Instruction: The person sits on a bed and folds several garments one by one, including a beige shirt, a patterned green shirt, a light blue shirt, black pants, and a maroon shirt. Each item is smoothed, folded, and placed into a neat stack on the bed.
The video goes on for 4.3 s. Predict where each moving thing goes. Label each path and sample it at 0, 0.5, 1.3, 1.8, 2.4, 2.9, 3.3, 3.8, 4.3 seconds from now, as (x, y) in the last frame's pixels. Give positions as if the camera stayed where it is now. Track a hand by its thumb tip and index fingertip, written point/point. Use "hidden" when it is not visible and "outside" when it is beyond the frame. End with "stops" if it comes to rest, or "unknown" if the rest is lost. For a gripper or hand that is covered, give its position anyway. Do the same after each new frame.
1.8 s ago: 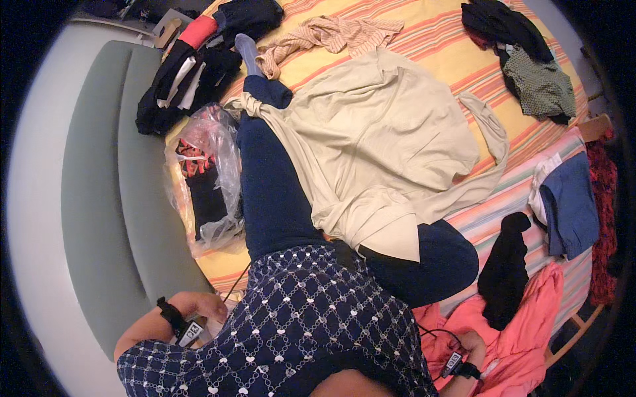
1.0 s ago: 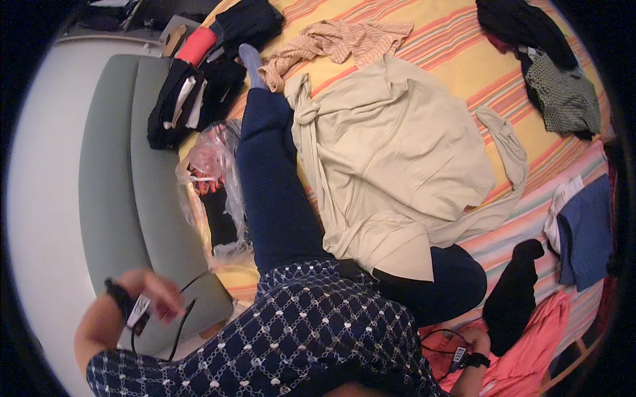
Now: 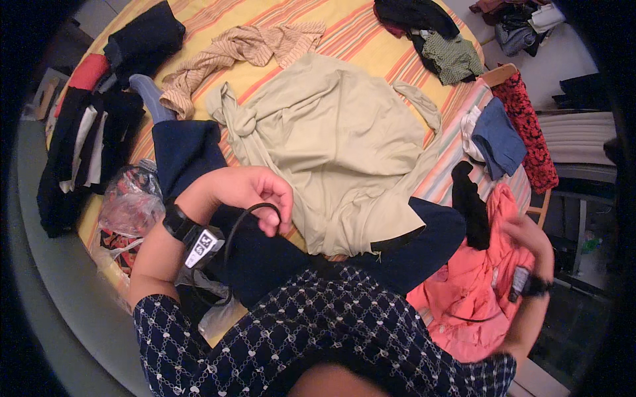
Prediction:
beige long-sleeved shirt: (333, 154) (334, 152) (326, 105) (325, 118) (323, 116) (333, 138) (321, 121) (318, 118) (317, 115)
left hand: (278, 224)/(285, 223) (296, 92)/(284, 76) (245, 16)/(237, 13) (294, 165)/(293, 152) (329, 198)/(331, 163) (306, 269)/(312, 263) (330, 211)/(326, 190) (320, 167)/(321, 165) (308, 151)/(307, 154)
right hand: (503, 226)/(506, 236) (390, 118)/(391, 123) (417, 56)/(424, 47) (428, 128)/(434, 123) (438, 153)/(446, 140) (409, 252)/(407, 251) (348, 130)/(343, 113) (325, 165)/(322, 152) (336, 185)/(337, 168)

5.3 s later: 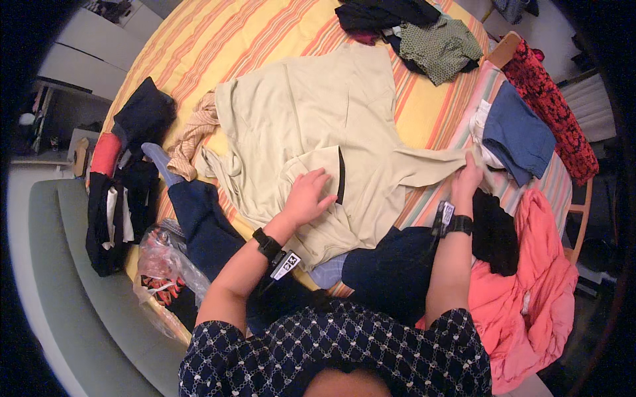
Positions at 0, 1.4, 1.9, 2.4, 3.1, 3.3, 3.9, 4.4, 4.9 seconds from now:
beige long-sleeved shirt: (316, 149) (270, 151) (294, 161) (301, 158) (300, 162) (301, 160) (300, 154) (302, 146) (308, 151)
left hand: (333, 201)/(328, 173) (236, 181)/(212, 147) (256, 75)/(233, 51) (296, 134)/(277, 130) (229, 174)/(208, 177) (224, 171)/(228, 170) (257, 138)/(256, 141) (247, 96)/(240, 102) (266, 67)/(269, 66)
right hand: (468, 150)/(465, 149) (305, 129)/(297, 112) (333, 186)/(320, 180) (339, 200)/(328, 195) (352, 178)/(356, 158) (334, 172)/(336, 150) (330, 138)/(326, 135) (324, 173)/(328, 155) (394, 168)/(391, 154)

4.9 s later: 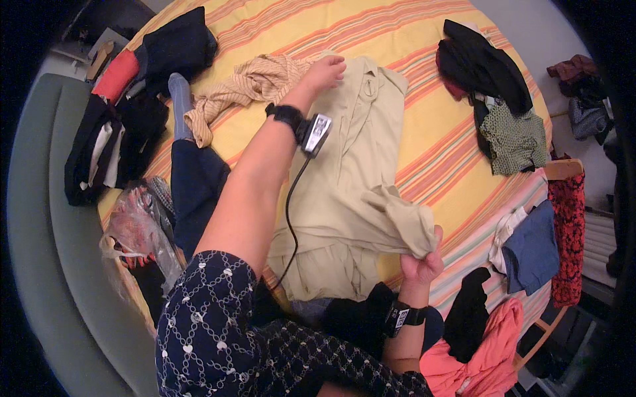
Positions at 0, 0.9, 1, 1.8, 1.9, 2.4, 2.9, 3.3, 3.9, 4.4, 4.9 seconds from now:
beige long-sleeved shirt: (348, 184) (340, 194) (340, 194) (330, 232) (328, 234) (332, 204) (332, 202) (331, 216) (324, 217) (236, 244) (140, 313)
left hand: (343, 62)/(344, 61) (289, 255)/(295, 231) (287, 263)/(300, 239) (281, 288)/(290, 286) (279, 265)/(292, 266) (291, 228)/(287, 200) (279, 264)/(303, 228) (280, 245)/(293, 235) (295, 186)/(290, 171) (239, 229)/(240, 197) (147, 300)/(143, 289)
right hand: (430, 256)/(433, 237) (387, 233)/(377, 211) (384, 251)/(369, 232) (370, 299)/(358, 291) (373, 280)/(362, 274) (363, 240)/(382, 210) (350, 275)/(343, 243) (354, 271)/(349, 261) (380, 204)/(391, 190) (310, 225)/(320, 190) (173, 302)/(168, 280)

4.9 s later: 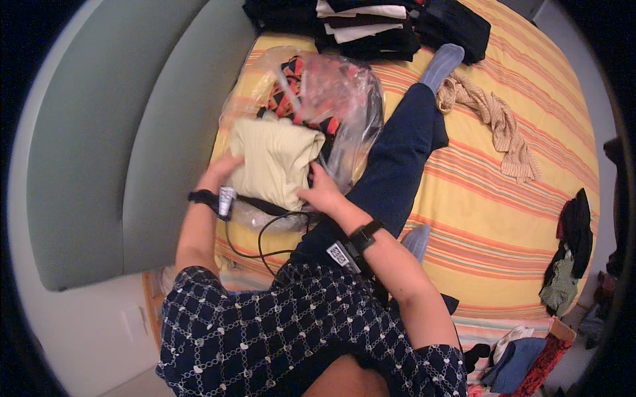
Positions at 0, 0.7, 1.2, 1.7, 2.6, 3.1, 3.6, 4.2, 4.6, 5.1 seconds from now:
beige long-sleeved shirt: (273, 162) (299, 147) stops
green patterned shirt: (559, 283) (559, 283) (560, 284) (505, 220) (546, 222) (558, 236) (605, 213) (483, 240) (471, 233) (476, 231)
left hand: (252, 154)/(248, 141) (246, 150)/(240, 148) (456, 250)/(450, 249) (497, 205)/(489, 219) (583, 78)/(592, 93) unknown
right hand: (297, 183)/(307, 160) (487, 242)/(492, 231) (540, 275)/(542, 272) (479, 307)/(479, 295) (567, 313)/(571, 305) (569, 335)/(584, 326) unknown

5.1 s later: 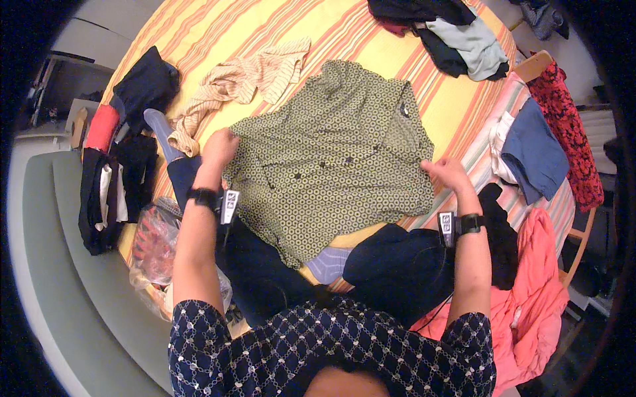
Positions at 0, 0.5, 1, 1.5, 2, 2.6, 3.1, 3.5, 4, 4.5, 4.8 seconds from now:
green patterned shirt: (323, 164) (313, 152) (288, 187) (355, 165) (413, 386) (380, 242) (457, 114) (341, 141) (337, 147) (336, 157) (335, 157)
left hand: (237, 138)/(229, 139) (394, 187)/(381, 152) (339, 239)/(368, 210) (160, 95)/(152, 57) unknown
right hand: (424, 165)/(437, 172) (379, 156)/(381, 153) (366, 166)/(358, 143) unknown

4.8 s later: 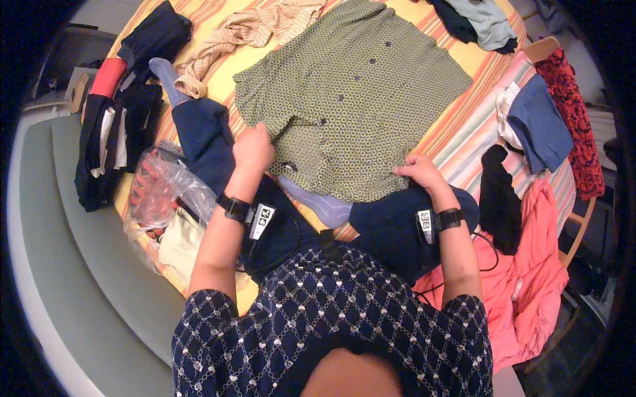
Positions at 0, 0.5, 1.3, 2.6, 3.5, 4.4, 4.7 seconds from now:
green patterned shirt: (346, 101) (351, 99) (338, 89) (347, 96) (351, 97) (378, 73) (378, 74)
left hand: (267, 143)/(264, 134) (338, 185)/(336, 163) (327, 145)/(330, 126) (326, 148)/(326, 145) (287, 133)/(286, 132) (317, 67)/(309, 66) (316, 83)/(299, 82)
right hand: (395, 170)/(408, 173) (396, 173)/(396, 183) (430, 52)/(441, 51) (364, 19)/(360, 17) (391, 61)/(383, 43) (407, 106)/(385, 105) (385, 117)/(398, 116)

